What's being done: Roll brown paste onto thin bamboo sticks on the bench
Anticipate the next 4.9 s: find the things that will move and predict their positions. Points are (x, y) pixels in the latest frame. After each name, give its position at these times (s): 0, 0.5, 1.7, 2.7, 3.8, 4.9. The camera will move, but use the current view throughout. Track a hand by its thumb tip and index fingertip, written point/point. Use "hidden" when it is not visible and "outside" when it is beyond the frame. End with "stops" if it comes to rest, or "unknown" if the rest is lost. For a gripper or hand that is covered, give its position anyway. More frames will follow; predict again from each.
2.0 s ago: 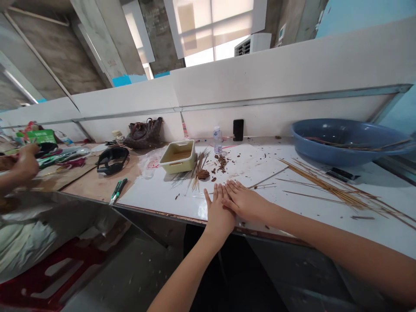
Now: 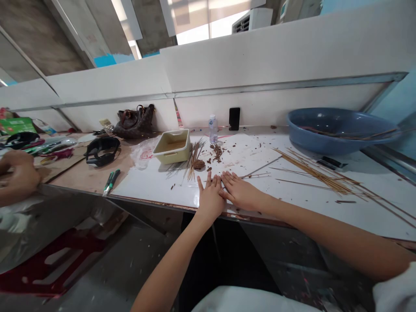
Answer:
left hand: (220, 192)/(221, 176) (211, 182)/(213, 180) (210, 180)/(211, 181) (218, 179)/(220, 182) stops
right hand: (219, 194)/(218, 178) (219, 181)/(218, 182) (216, 181)/(215, 181) (220, 179)/(221, 182) (233, 177)/(233, 180) (229, 177)/(230, 180)

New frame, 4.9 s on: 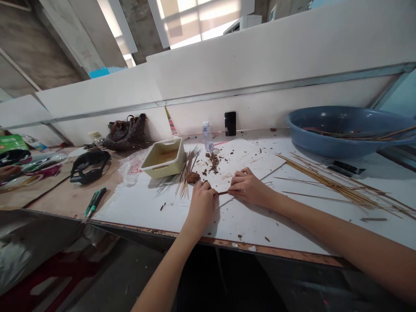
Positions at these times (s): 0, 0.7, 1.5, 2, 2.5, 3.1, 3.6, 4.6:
left hand: (214, 193)/(219, 199) (229, 191)/(232, 193) (228, 191)/(231, 195) (222, 192)/(223, 181) (220, 205)/(218, 187) (223, 206)/(218, 187) (223, 208)/(218, 190) (224, 214)/(218, 194)
right hand: (227, 192)/(230, 195) (231, 190)/(232, 194) (235, 188)/(235, 192) (234, 187)/(231, 188) (216, 205)/(213, 186) (217, 208)/(213, 187) (217, 212)/(215, 191) (221, 217)/(217, 195)

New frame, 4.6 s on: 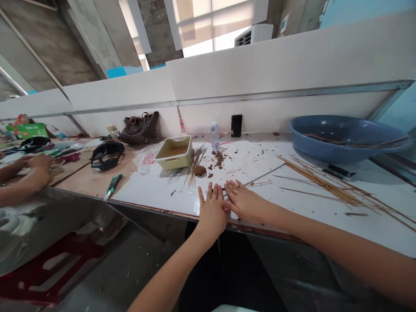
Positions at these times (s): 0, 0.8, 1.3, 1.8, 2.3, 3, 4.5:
left hand: (226, 202)/(222, 186) (224, 195)/(221, 183) (223, 195)/(219, 184) (222, 200)/(221, 187) (218, 195)/(222, 192) (218, 190)/(221, 191) (210, 191)/(213, 192)
right hand: (223, 204)/(221, 186) (221, 202)/(218, 185) (221, 202)/(219, 186) (223, 204)/(218, 188) (224, 198)/(218, 189) (221, 189)/(222, 194) (219, 191)/(217, 191)

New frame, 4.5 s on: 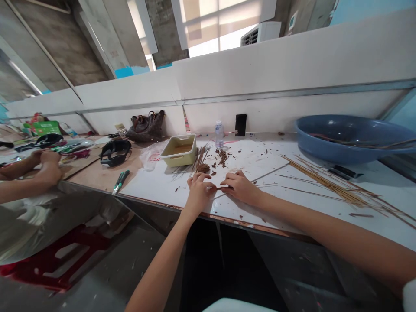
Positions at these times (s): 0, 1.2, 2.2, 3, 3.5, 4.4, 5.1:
left hand: (213, 187)/(216, 189) (228, 199)/(226, 182) (229, 203)/(225, 184) (224, 196)/(222, 180) (222, 196)/(221, 180) (224, 198)/(221, 185) (224, 199)/(222, 185)
right hand: (221, 188)/(220, 188) (224, 197)/(219, 184) (225, 202)/(223, 186) (223, 195)/(223, 182) (225, 197)/(222, 181) (227, 207)/(226, 187) (228, 204)/(226, 185)

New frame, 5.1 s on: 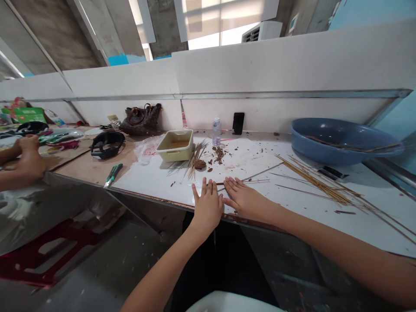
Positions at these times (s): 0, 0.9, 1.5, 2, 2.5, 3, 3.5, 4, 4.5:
left hand: (220, 195)/(218, 182) (223, 192)/(222, 176) (221, 192)/(221, 177) (222, 191)/(220, 178) (223, 190)/(220, 178) (225, 191)/(220, 176) (224, 187)/(220, 175) stops
right hand: (223, 200)/(222, 182) (219, 191)/(220, 177) (221, 192)/(220, 177) (220, 191)/(220, 178) (218, 191)/(219, 178) (220, 191)/(217, 178) stops

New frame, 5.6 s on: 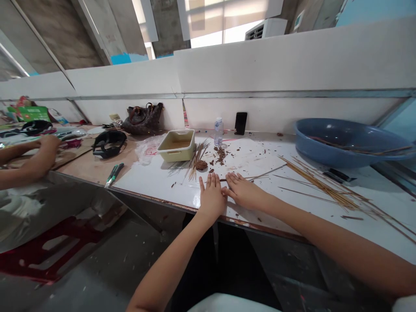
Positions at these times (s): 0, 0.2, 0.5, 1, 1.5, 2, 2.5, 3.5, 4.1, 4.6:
left hand: (223, 191)/(218, 176) (224, 197)/(220, 181) (223, 191)/(218, 177) (217, 184)/(220, 182) (219, 182)/(221, 184) (219, 182)/(220, 183) (217, 182)/(220, 185) (219, 182)/(222, 185) (219, 191)/(219, 179) (222, 192)/(221, 178)
right hand: (223, 192)/(224, 178) (225, 199)/(225, 183) (223, 193)/(224, 179) (227, 184)/(225, 185) (223, 183)/(222, 184) (224, 183)/(222, 184) (222, 182)/(222, 187) (223, 183)/(223, 188) (223, 187)/(219, 176) (217, 191)/(218, 177)

